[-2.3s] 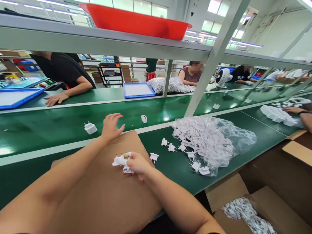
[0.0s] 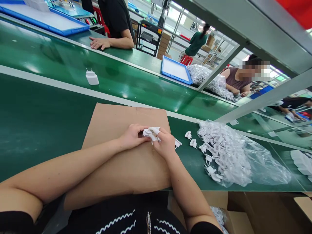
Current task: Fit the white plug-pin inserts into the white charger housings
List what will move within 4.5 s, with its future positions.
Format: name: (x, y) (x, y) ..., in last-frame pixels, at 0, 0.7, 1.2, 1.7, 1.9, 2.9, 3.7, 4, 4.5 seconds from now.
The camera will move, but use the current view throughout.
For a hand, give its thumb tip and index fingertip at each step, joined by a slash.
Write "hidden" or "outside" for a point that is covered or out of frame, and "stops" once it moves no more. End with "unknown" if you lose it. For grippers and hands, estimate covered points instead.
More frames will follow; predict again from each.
white charger housing: (146, 133) (154, 135) (161, 129) (182, 140) (178, 140) hidden (137, 85) stops
handful of white plug-pin inserts: (154, 135) (153, 136) (156, 138) (157, 142) (155, 144) (166, 133) (160, 134) (160, 133) (157, 132)
left hand: (151, 138)/(152, 132) (150, 138)/(150, 134) (148, 128)/(148, 128) (147, 138)/(147, 128) (145, 141)/(141, 135) unknown
right hand: (152, 136)/(148, 129) (152, 136)/(149, 133) (147, 137)/(150, 122) (147, 141)/(149, 126) (143, 144)/(146, 128) (169, 124)/(162, 124) (162, 123)/(155, 127) (161, 121)/(155, 129) (151, 130)/(151, 128)

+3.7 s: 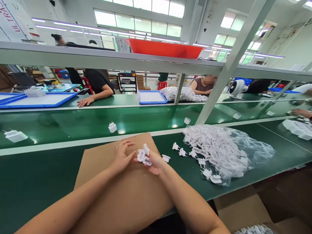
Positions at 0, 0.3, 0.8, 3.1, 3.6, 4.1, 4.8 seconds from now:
white charger housing: (187, 121) (187, 121) (187, 121) (187, 121) (187, 121) (187, 121) (143, 126)
handful of white plug-pin inserts: (144, 157) (144, 156) (142, 156) hidden (153, 146) (150, 153) (146, 153)
left hand: (134, 150)/(133, 144) (136, 157)/(137, 156) (137, 158)/(138, 158) unknown
right hand: (143, 146)/(138, 152) (141, 145)/(140, 153) (135, 156)/(137, 154) unknown

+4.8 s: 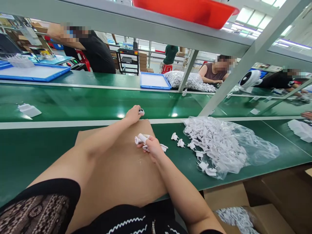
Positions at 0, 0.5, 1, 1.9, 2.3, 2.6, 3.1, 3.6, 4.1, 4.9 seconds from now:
white charger housing: (141, 112) (113, 149) (112, 155) (125, 153) (131, 146) (117, 111) (108, 109) (99, 110) stops
handful of white plug-pin inserts: (143, 141) (141, 147) (136, 148) (136, 149) (142, 145) (141, 147) (140, 147) (140, 147) (136, 144) (137, 144)
left hand: (142, 114)/(142, 111) (130, 145)/(129, 139) (134, 155)/(134, 149) (133, 154)/(134, 150) (134, 148)/(131, 150) (120, 114)/(118, 113) (111, 111)/(98, 105) (136, 151)/(139, 149) (131, 146)/(137, 150) (130, 144)/(132, 144)
right hand: (138, 137)/(137, 137) (142, 148)/(138, 144) (136, 148)/(130, 144) (138, 151)/(133, 149) (133, 144)/(139, 133) (134, 148)/(137, 138) (158, 144)/(154, 139) (135, 144)/(136, 139) (130, 144)/(133, 142) (131, 144)/(133, 142)

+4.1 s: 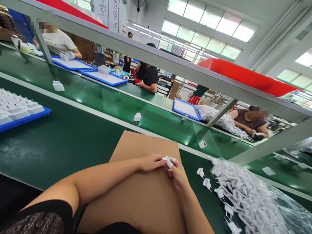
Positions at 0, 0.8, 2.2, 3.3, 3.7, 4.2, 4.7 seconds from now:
white charger housing: (203, 144) (203, 144) (203, 144) (165, 164) stops
left hand: (168, 163)/(167, 169) (166, 160)/(164, 160) (180, 134)/(183, 130) (166, 171)/(165, 163) (165, 170)/(163, 165) (163, 168)/(162, 165) (162, 167)/(159, 163)
right hand: (166, 160)/(164, 159) (165, 160)/(163, 159) (172, 170)/(169, 165) (171, 166)/(168, 158) (167, 166)/(162, 159) (166, 166)/(161, 162) (165, 165)/(163, 165)

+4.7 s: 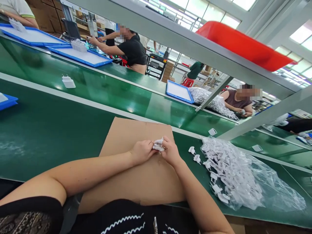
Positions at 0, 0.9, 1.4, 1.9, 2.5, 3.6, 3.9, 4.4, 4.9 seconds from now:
white charger housing: (157, 147) (153, 112) (136, 105) (110, 95) stops
handful of white plug-pin inserts: hidden hidden hidden hidden hidden (204, 158) (199, 152) (201, 151) (169, 139)
left hand: (156, 150)/(153, 147) (152, 114)/(147, 115) unknown
right hand: (159, 148)/(157, 149) (153, 143)/(156, 136) (155, 144)/(157, 134) (178, 140)/(180, 133) (198, 155)/(203, 153) (199, 161)/(200, 156) (201, 159)/(199, 152) (200, 156)/(195, 147) (167, 143)/(169, 130)

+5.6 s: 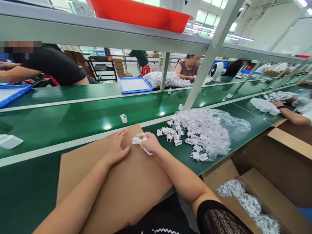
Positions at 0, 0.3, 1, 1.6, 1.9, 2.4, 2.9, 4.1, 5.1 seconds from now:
white charger housing: (124, 118) (124, 118) (119, 123) (121, 154) (118, 154) (118, 154) (120, 154) (102, 157) (105, 152)
handful of white plug-pin inserts: (142, 143) (140, 143) (144, 142) (139, 145) (137, 147) (136, 146) (136, 147) (142, 151) (142, 145)
left hand: (130, 144)/(129, 132) (127, 136)/(126, 130) (119, 126)/(118, 123) (135, 153)/(133, 147) (134, 153)/(133, 146) (134, 152)/(133, 144) (134, 152)/(131, 147) (122, 147)/(126, 145) (124, 149)/(120, 141)
right hand: (138, 144)/(137, 140) (143, 147)/(142, 145) (142, 143)/(140, 139) (141, 149)/(133, 144) (139, 151)/(131, 146) (139, 150)/(131, 146) (138, 150)/(135, 151) (131, 147)/(131, 138) (142, 130)/(136, 137)

